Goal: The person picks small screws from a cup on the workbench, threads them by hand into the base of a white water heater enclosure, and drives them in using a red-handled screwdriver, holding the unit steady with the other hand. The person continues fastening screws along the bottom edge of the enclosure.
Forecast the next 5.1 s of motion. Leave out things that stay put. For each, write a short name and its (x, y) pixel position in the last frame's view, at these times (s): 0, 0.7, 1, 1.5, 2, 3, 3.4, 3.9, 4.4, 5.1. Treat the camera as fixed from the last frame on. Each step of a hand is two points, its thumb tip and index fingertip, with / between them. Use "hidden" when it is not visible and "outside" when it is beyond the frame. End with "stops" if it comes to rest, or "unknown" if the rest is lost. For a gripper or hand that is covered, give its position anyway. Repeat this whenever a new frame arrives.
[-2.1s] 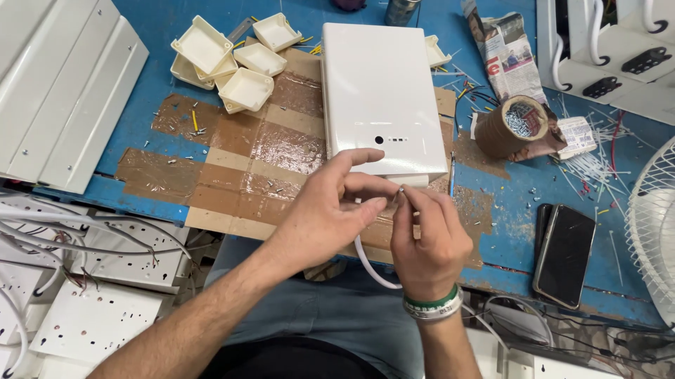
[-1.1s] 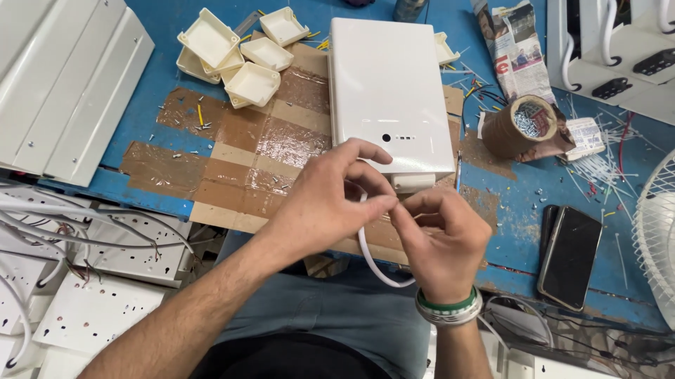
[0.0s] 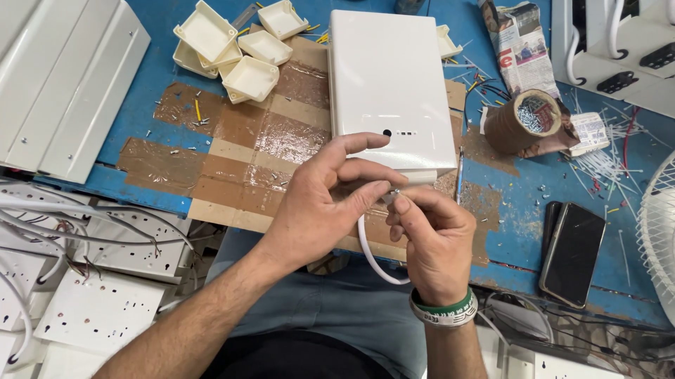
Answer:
small white plastic cable clip: (389, 196) (393, 199) (401, 199) (394, 205) (389, 199) (376, 200) (368, 198) (374, 204) (371, 213) (375, 207)
small silver screw: (395, 191) (399, 192) hidden hidden hidden (381, 192) (380, 194) (379, 196) (382, 198) (385, 201)
left hand: (383, 188)/(380, 143) (381, 194)/(386, 152) (383, 195)/(391, 153) (387, 197)/(397, 157) (377, 192)/(382, 153) (371, 192)/(375, 175) (363, 189)/(368, 177) (363, 196)/(372, 185) (369, 204)/(370, 195) (364, 208)/(370, 196)
right hand: (403, 202)/(397, 195) (403, 201)/(397, 198) (415, 200)/(399, 201) (411, 202)/(391, 205) (404, 204)/(391, 199) (387, 203)/(385, 188) (377, 198)/(380, 183) (385, 205)/(384, 192) (378, 207)/(377, 195) (384, 211)/(384, 202)

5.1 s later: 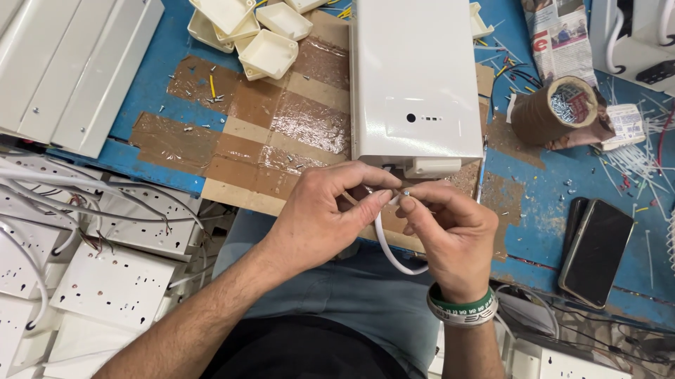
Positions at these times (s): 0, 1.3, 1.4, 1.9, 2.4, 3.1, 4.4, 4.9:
small white plastic cable clip: (397, 198) (389, 196) (390, 196) (384, 196) (379, 196) hidden (395, 200) (393, 204)
small silver screw: (406, 192) (392, 194) (396, 194) (395, 196) (394, 198) (393, 200) hidden hidden
left hand: (386, 199)/(393, 186) (383, 196)/(388, 193) (385, 194)/(391, 190) (381, 199)/(382, 191) (377, 203)/(384, 190) (387, 217)/(385, 196) (389, 205)/(392, 193) (387, 211)/(385, 202)

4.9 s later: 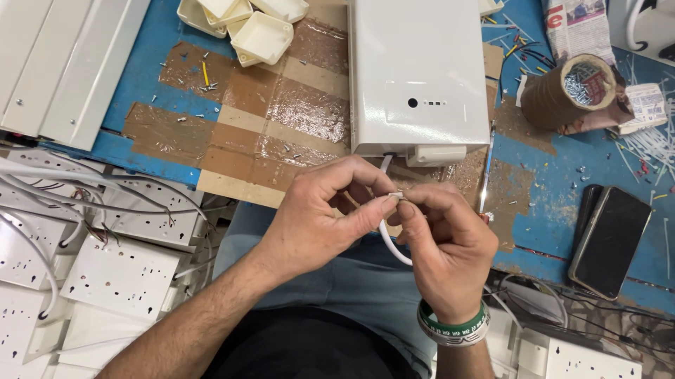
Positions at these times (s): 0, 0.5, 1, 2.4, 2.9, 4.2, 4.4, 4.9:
small white plastic cable clip: (394, 196) (399, 197) (397, 193) hidden hidden (542, 242) (552, 237) (558, 231)
left hand: (387, 203)/(386, 193) (391, 205)/(389, 196) (389, 195)/(383, 190) (380, 195)/(382, 187) (376, 192)/(384, 184) (564, 234)/(584, 208) (574, 227)/(590, 203) (579, 216)/(586, 196)
right hand: (404, 206)/(408, 195) (407, 207)/(411, 196) (400, 204)/(408, 196) (384, 210)/(396, 183) (403, 195)/(404, 183) (538, 246)/(540, 228) (544, 240)/(537, 225) (550, 240)/(555, 227)

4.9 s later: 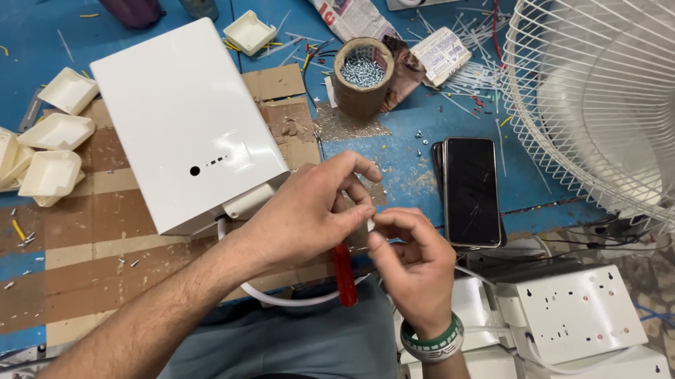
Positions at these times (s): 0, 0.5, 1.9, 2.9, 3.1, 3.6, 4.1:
small white plastic cable clip: (370, 224) (366, 235) (402, 238) (397, 239) (402, 242) (394, 235) (367, 247)
left hand: (367, 207)/(372, 181) (348, 225)/(354, 194) (347, 205)/(358, 190) (378, 85)/(379, 83) (378, 81)/(378, 78) (372, 154)/(379, 147) (349, 269)/(349, 236)
right hand: (377, 233)/(376, 218) (374, 242)/(372, 223) (413, 244)/(407, 228) (407, 246)/(399, 232) (412, 251)/(404, 237) (404, 242)/(397, 228) (381, 257)/(375, 240)

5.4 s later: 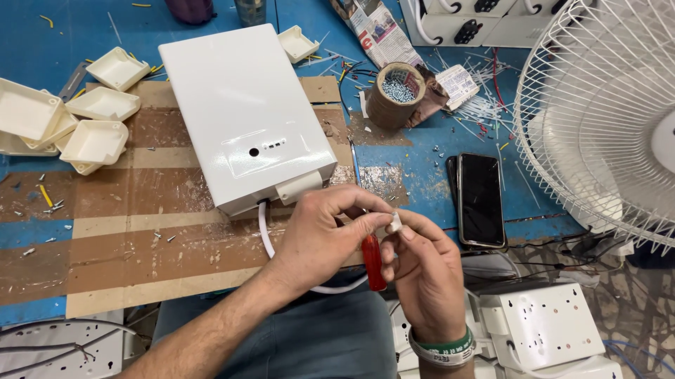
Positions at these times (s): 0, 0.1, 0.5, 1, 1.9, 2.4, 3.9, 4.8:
small white plastic cable clip: (394, 224) (394, 224) (401, 228) (403, 227) (397, 233) (390, 234) (387, 239) (373, 232)
small silver screw: (394, 214) (392, 215) hidden hidden hidden hidden hidden (375, 233)
left hand: (384, 218)/(386, 214) (383, 218)/(384, 213) (391, 225)/(394, 225) (394, 232)/(397, 226) (385, 232)/(391, 242) (382, 237)/(385, 241) (384, 250)/(384, 230) (364, 230)/(374, 231)
right hand: (412, 228)/(394, 214) (413, 231)/(397, 214) (400, 227)/(396, 221) (408, 228)/(398, 224) (403, 239)/(404, 233) (397, 241)/(403, 234) (400, 241)/(393, 239) (372, 236)/(388, 227)

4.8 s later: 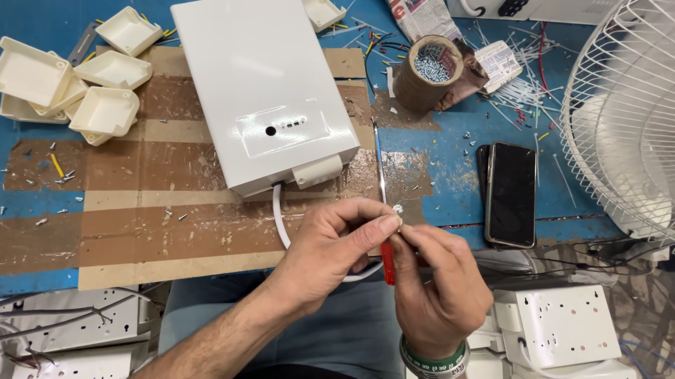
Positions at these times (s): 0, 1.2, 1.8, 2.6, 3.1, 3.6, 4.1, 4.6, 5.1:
small white plastic cable clip: (399, 227) hidden (385, 226) hidden hidden (271, 283) (301, 263) (305, 270) (307, 219)
small silver screw: (400, 228) hidden hidden hidden hidden hidden (302, 258) (307, 237) (312, 220)
left hand: (389, 224)/(398, 225) (401, 243)/(411, 231) (374, 228)/(381, 224) (170, 318)/(187, 296) (206, 286)/(219, 285) (254, 282)/(273, 283) (288, 277)/(298, 265) (292, 279)/(298, 273) (298, 221)/(310, 218)
right hand: (397, 232)/(417, 224) (421, 246)/(400, 237) (385, 234)/(395, 224) (195, 270)/(185, 263) (268, 284)/(271, 263) (275, 288)/(277, 280) (310, 262)/(315, 256) (312, 271)/(314, 268) (382, 235)/(404, 208)

